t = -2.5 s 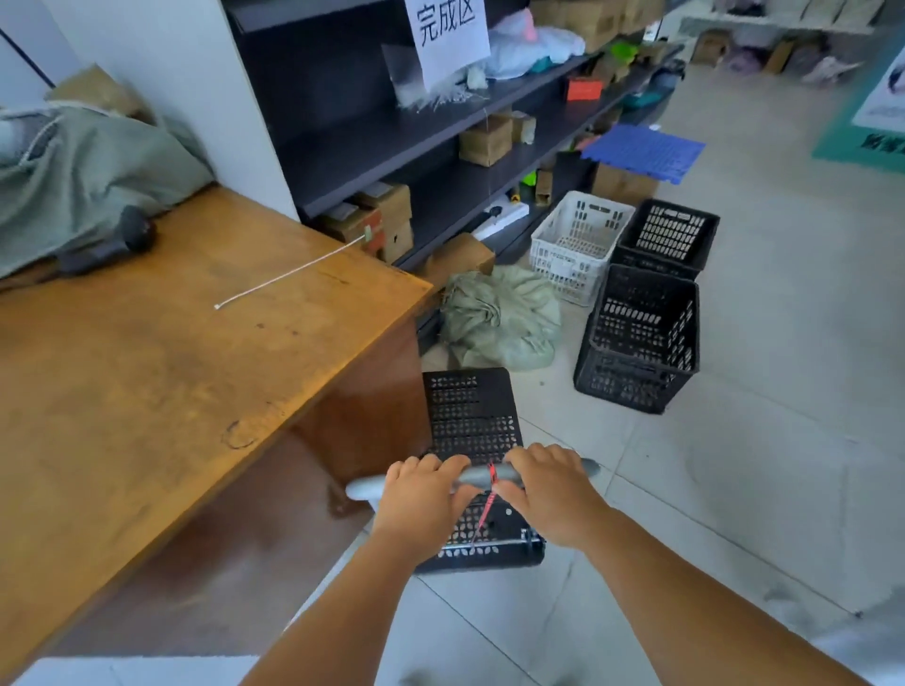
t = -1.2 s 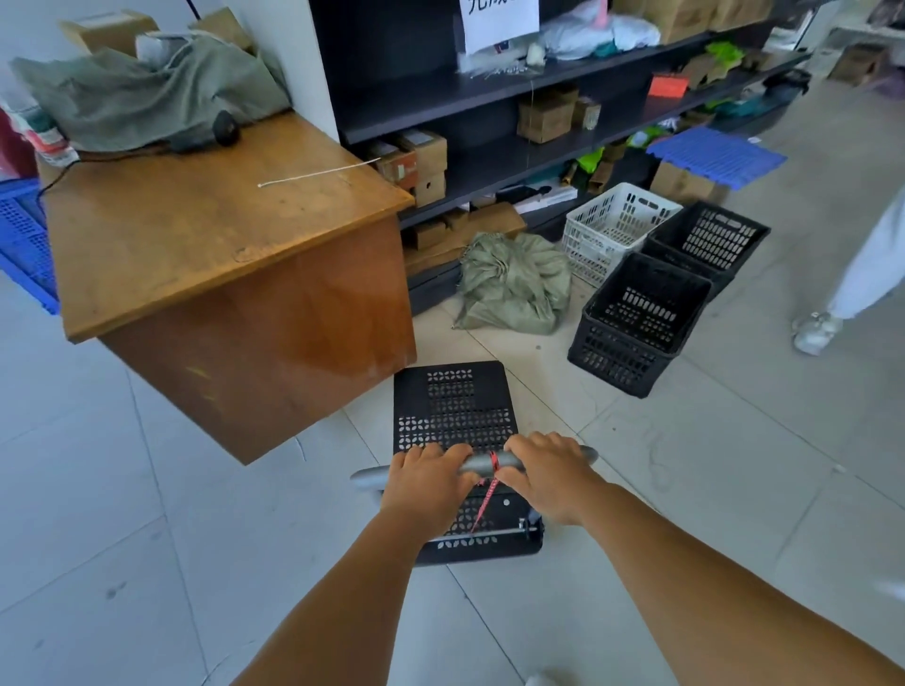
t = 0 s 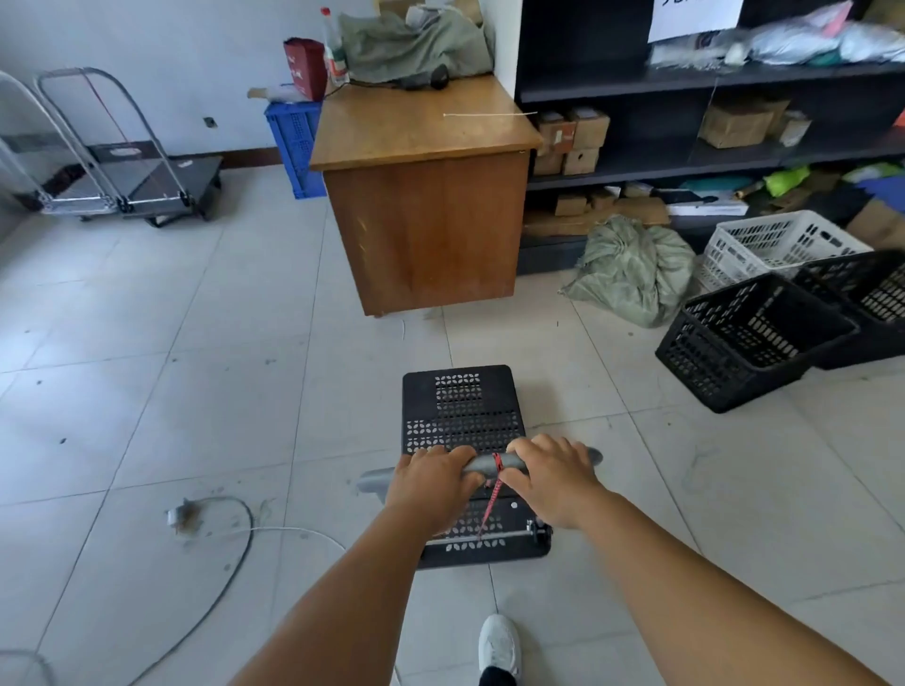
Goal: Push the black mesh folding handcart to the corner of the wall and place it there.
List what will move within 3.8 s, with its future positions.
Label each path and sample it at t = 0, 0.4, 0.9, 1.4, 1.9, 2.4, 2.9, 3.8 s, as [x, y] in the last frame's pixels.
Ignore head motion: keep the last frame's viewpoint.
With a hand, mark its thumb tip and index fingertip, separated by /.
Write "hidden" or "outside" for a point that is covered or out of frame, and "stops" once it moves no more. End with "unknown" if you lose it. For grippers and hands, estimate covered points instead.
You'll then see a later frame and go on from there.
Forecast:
black mesh folding handcart: [468, 455] [436, 505] [425, 426] [358, 373] [276, 318] [247, 257] [219, 215] [190, 154]
left hand: [479, 467]/[473, 458] [449, 515]/[443, 494] [441, 426]/[436, 421] [370, 367]/[366, 367] [289, 314]/[287, 314] [244, 253]/[243, 254] [216, 208]/[216, 213] [179, 149]/[183, 152]
right hand: [501, 462]/[509, 450] [475, 503]/[480, 488] [459, 416]/[461, 408] [388, 357]/[389, 351] [309, 306]/[312, 304] [262, 248]/[268, 248] [233, 202]/[238, 204] [196, 147]/[202, 149]

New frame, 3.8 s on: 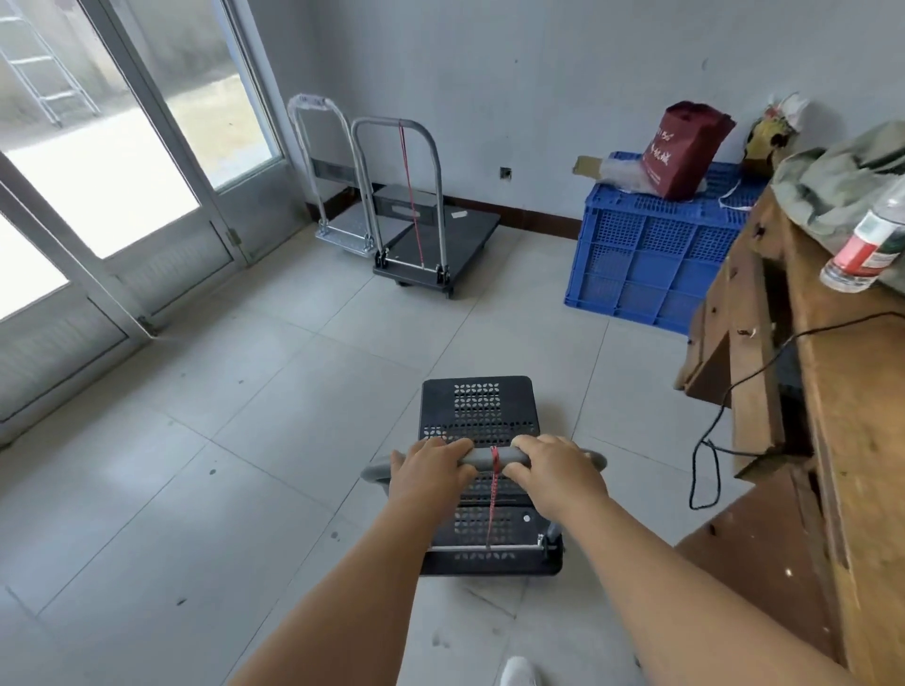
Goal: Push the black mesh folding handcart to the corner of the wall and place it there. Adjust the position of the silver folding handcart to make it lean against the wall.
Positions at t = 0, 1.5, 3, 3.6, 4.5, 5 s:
black mesh folding handcart: [484, 467] [490, 195] [514, 276] stops
silver folding handcart: [348, 215] [348, 215] [348, 215] [348, 215] [352, 191] [351, 188]
left hand: [468, 460]/[472, 448] [479, 190]/[484, 191] [324, 107]/[320, 93] [286, 80]/[280, 67] [299, 94]/[302, 85] [295, 104]/[300, 105]
right hand: [504, 460]/[511, 449] [500, 190]/[503, 194] [341, 106]/[353, 95] [308, 82]/[318, 74] [313, 90]/[327, 85] [307, 105]/[318, 110]

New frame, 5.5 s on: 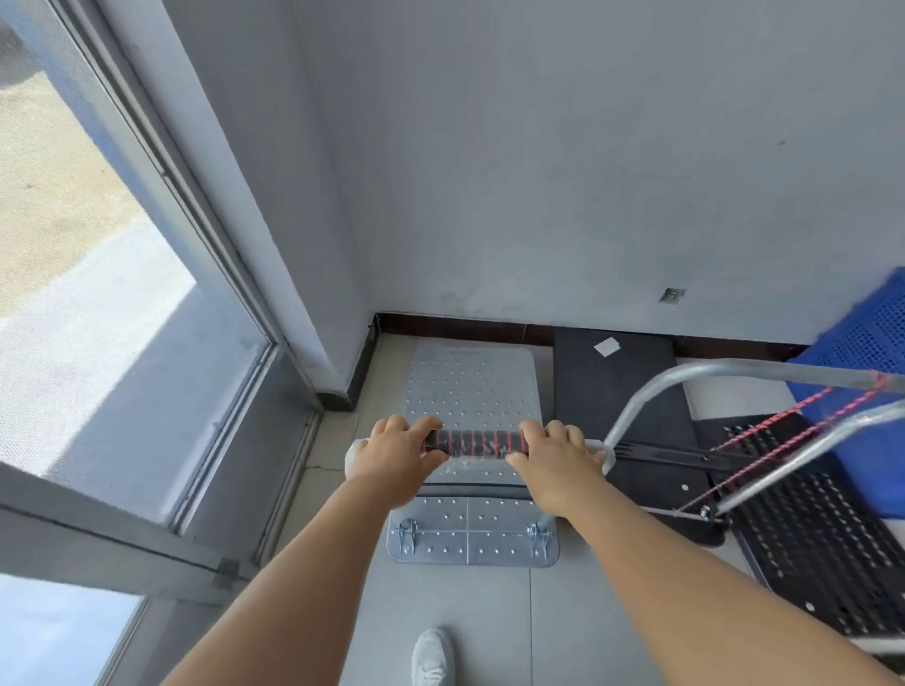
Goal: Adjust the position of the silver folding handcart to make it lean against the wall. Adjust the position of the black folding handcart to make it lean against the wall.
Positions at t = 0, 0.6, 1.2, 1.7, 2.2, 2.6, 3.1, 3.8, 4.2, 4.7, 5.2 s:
silver folding handcart: [474, 455] [448, 512] [428, 462] [411, 432] [411, 410] [411, 408] [403, 401] stops
black solid-deck folding handcart: [632, 431] [632, 431] [632, 431] [632, 431] [632, 431] [632, 431] [632, 431] [632, 431] [632, 431] [640, 436] [617, 471]
left hand: [445, 447]/[437, 422] [396, 477]/[387, 465] [348, 380]/[348, 368] [321, 324]/[324, 317] [326, 282]/[330, 279] [323, 286]/[313, 264] [373, 304]/[363, 260] [676, 369]/[670, 307] [797, 384]/[783, 329] [765, 386]/[759, 360] [707, 436]/[696, 432]
right hand: [517, 448]/[523, 438] [465, 464]/[467, 444] [409, 379]/[414, 368] [376, 323]/[386, 314] [377, 284]/[385, 278] [373, 289]/[384, 277] [421, 309]/[453, 272] [723, 379]/[771, 333] [873, 381]/outside [859, 394]/[860, 371] [819, 465]/[801, 449]

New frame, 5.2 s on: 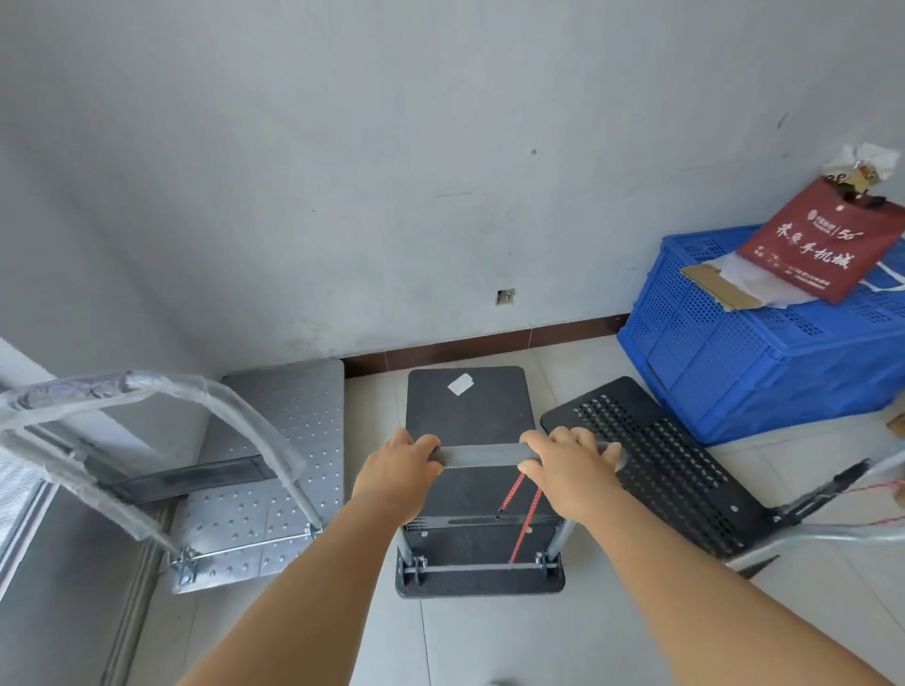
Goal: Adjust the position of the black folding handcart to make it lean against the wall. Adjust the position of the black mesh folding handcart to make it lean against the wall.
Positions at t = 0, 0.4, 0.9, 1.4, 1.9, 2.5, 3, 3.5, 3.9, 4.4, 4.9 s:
black mesh folding handcart: [667, 474] [667, 474] [667, 474] [667, 474] [667, 474] [667, 474] [667, 474] [667, 474] [667, 474] [667, 474] outside
black solid-deck folding handcart: [475, 478] [452, 499] [423, 478] [412, 446] stops
left hand: [435, 453]/[435, 449] [389, 501]/[391, 497] [348, 459]/[351, 450] [329, 386]/[331, 391] [328, 376]/[328, 367] [421, 428]/[383, 382] [691, 484]/[647, 417] outside outside outside outside
right hand: [527, 453]/[522, 440] [492, 487]/[484, 475] [442, 432]/[438, 423] [410, 367]/[408, 360] [405, 363]/[406, 356] [472, 416]/[488, 362] [736, 480]/[751, 423] outside outside outside outside

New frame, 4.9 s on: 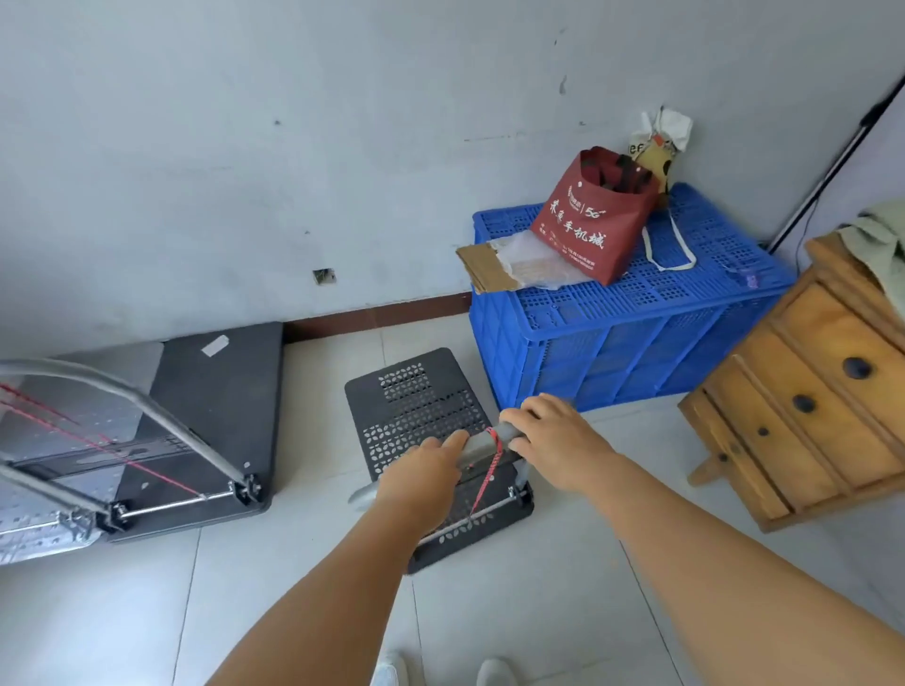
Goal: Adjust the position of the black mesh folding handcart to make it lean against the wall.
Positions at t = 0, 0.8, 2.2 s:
black mesh folding handcart: [434, 450] [276, 416] [236, 326]
left hand: [451, 462]/[465, 433] [239, 414]/[257, 400] [200, 316]/[215, 311]
right hand: [513, 434]/[503, 415] [313, 400]/[301, 392] [257, 301]/[253, 296]

